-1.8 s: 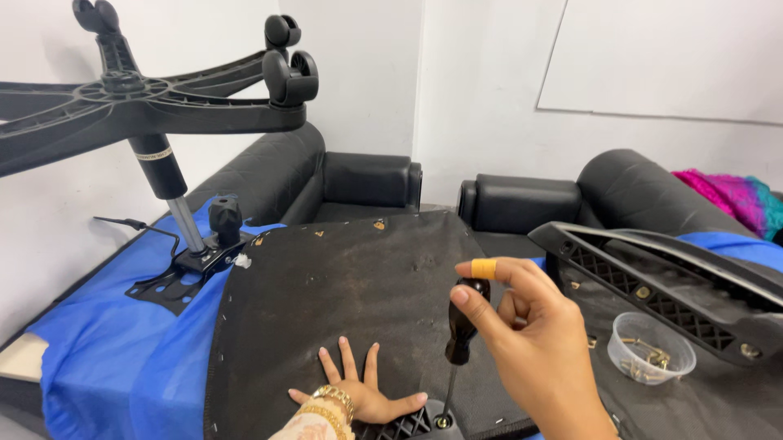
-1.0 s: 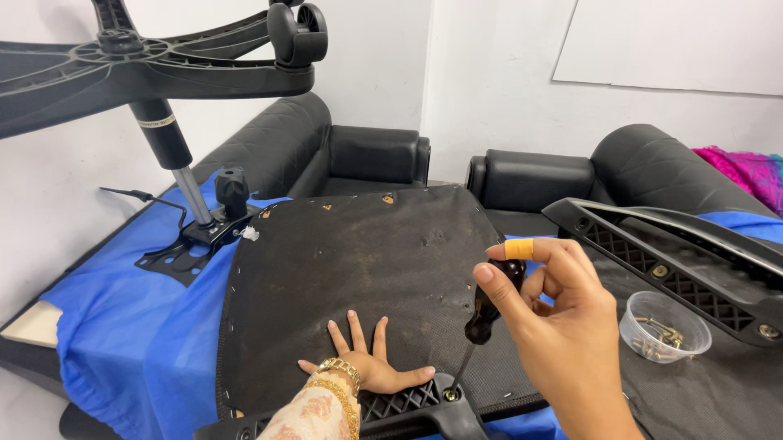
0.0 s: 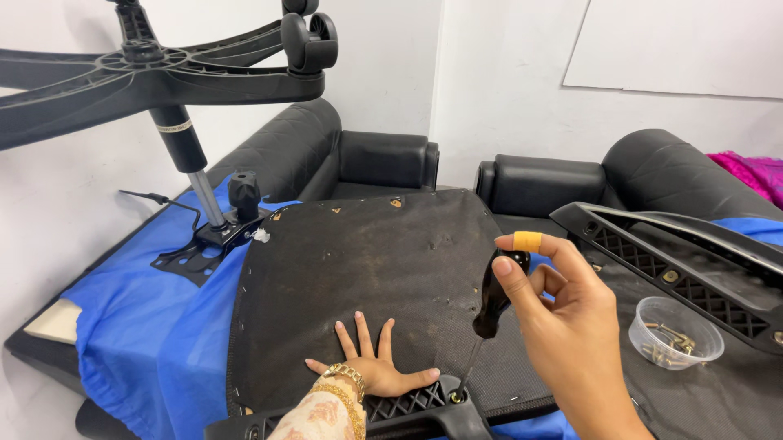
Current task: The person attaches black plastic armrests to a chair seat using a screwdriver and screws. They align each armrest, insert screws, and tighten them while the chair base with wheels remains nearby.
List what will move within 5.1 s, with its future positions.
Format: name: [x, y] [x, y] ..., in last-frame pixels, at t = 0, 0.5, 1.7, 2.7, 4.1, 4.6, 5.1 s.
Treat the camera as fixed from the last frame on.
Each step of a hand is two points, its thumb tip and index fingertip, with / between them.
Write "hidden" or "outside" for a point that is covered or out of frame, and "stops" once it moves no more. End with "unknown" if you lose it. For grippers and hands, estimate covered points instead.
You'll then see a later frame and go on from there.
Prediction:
right hand: [500, 263]/[504, 244] [494, 267]/[491, 249] [485, 254]/[489, 248] [487, 276]/[503, 250] [506, 273]/[507, 247] [503, 272]/[503, 252] [498, 272]/[508, 254]

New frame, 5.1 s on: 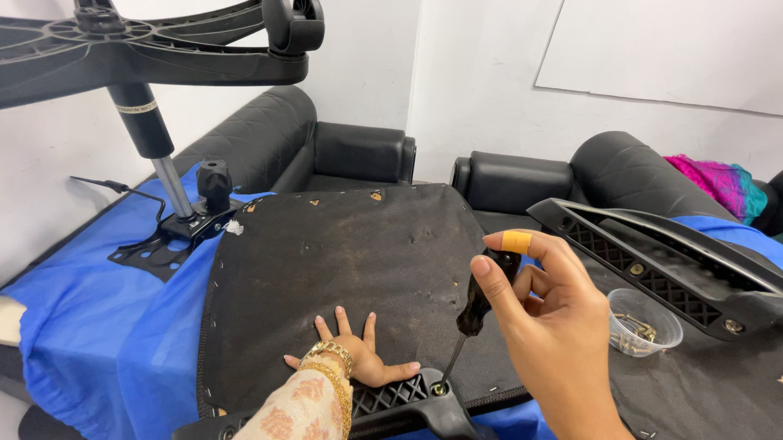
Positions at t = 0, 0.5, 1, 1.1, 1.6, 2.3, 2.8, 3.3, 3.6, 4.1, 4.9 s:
black-handled screwdriver: [472, 317] [470, 315] [456, 319] [457, 316] [467, 317] [465, 327] [465, 321] [467, 321] [466, 321] [464, 322] [457, 322]
left hand: [419, 368]/[366, 319] [417, 365]/[365, 320] [358, 202]/[366, 191] [389, 350]/[360, 286] [417, 380]/[360, 323] stops
right hand: [481, 261]/[490, 242] [474, 264]/[483, 239] [449, 270]/[462, 249] [447, 267]/[462, 249] [475, 254]/[486, 241] [468, 266]/[481, 247] [486, 259]/[482, 244] [489, 264]/[485, 245] [489, 264]/[486, 245] [487, 263]/[485, 245] [478, 265]/[471, 245]

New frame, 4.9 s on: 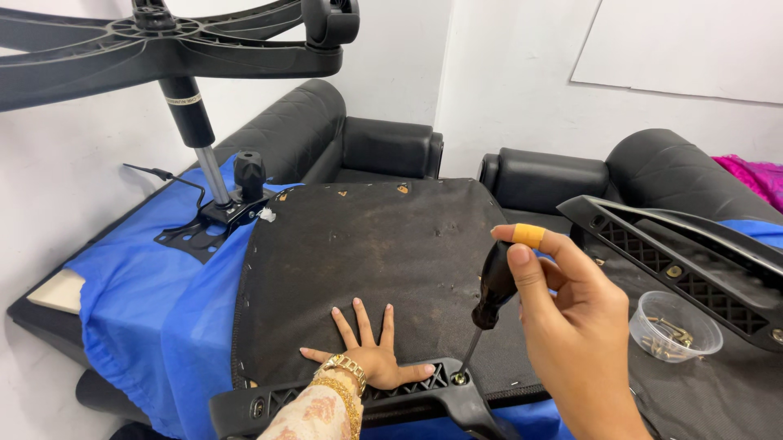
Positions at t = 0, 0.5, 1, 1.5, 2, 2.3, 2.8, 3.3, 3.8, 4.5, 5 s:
black-handled screwdriver: [487, 309] [503, 311] [505, 315] [494, 310] [495, 308] [497, 309] [512, 305] [523, 310] [519, 317] [513, 318] [504, 311]
right hand: [511, 254]/[505, 235] [530, 258]/[527, 238] [519, 267]/[527, 244] [513, 268]/[515, 247] [518, 262]/[518, 237] [523, 262]/[527, 235] [550, 266]/[554, 237] [554, 260]/[588, 233] [550, 277]/[594, 245] [520, 282]/[561, 252] [514, 269]/[536, 240]

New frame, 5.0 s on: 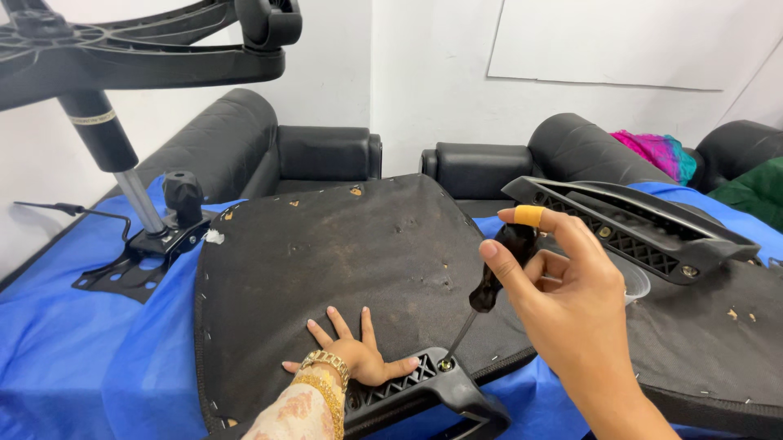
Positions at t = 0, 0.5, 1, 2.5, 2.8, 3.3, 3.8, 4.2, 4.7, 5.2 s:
black-handled screwdriver: [487, 292] [487, 295] [483, 296] [478, 287] [482, 287] [477, 288] [476, 291] [475, 294] [476, 288] [466, 282]
right hand: [490, 251]/[505, 220] [492, 244]/[510, 220] [492, 248]/[507, 223] [493, 241]/[501, 211] [500, 239]/[507, 207] [489, 243]/[495, 212] [477, 247]/[495, 216] [482, 244]/[500, 220] [488, 238]/[504, 211] [476, 229]/[485, 200]

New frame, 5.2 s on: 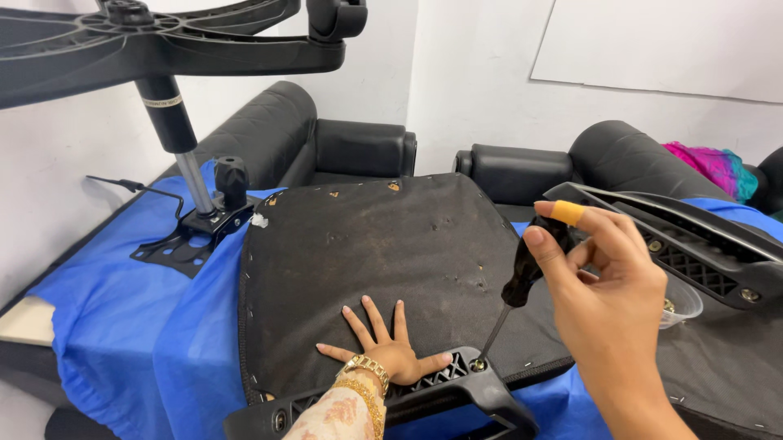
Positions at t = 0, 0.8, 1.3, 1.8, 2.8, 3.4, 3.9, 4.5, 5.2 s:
black-handled screwdriver: [519, 287] [521, 290] [524, 287] [526, 282] [559, 299] [551, 295] [521, 297] [523, 289] [502, 284]
left hand: [456, 360]/[395, 305] [456, 357]/[394, 305] [456, 359]/[394, 305] [455, 361]/[396, 304] [454, 356]/[402, 303] [476, 374]/[476, 355] [488, 372]/[476, 361] [482, 367]/[473, 346] [485, 375]/[474, 363]
right hand: [533, 234]/[545, 205] [528, 236]/[544, 212] [537, 225]/[548, 204] [548, 231]/[555, 199] [605, 255]/[623, 218] [573, 257]/[601, 220] [524, 268]/[545, 227] [521, 248]/[543, 218] [478, 243]/[510, 208]

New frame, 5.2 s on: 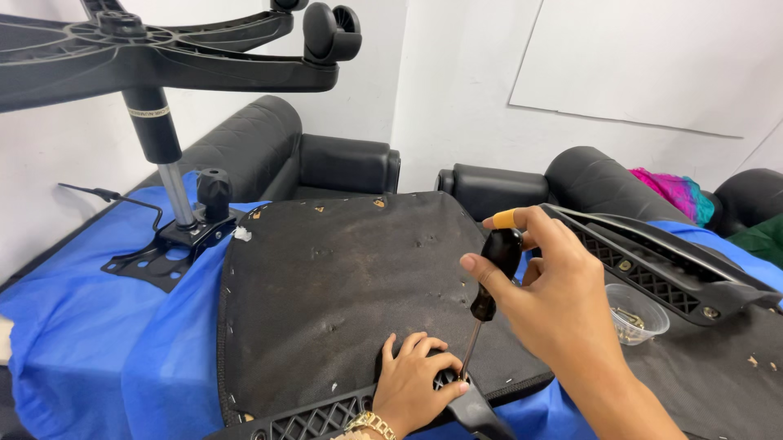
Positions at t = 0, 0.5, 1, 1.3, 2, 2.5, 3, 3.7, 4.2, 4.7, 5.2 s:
black-handled screwdriver: [486, 301] [514, 300] [502, 314] [493, 310] [497, 311] [503, 305] [507, 300] [513, 307] [501, 320] [500, 316] [524, 323]
left hand: [467, 392]/[456, 379] [470, 392]/[457, 380] [468, 391]/[458, 377] [460, 391]/[455, 378] [460, 396]/[450, 379] [447, 360]/[433, 327] [457, 372]/[438, 332] [457, 373]/[438, 349] [457, 372]/[438, 353] [455, 394]/[463, 367] [466, 390]/[458, 378]
right hand: [463, 261]/[494, 227] [508, 253]/[525, 228] [494, 271]/[514, 248] [487, 270]/[492, 241] [501, 267]/[501, 237] [510, 251]/[512, 225] [517, 248]/[517, 221] [523, 259]/[537, 235] [515, 270]/[520, 246] [493, 288]/[513, 252] [529, 287]/[561, 255]

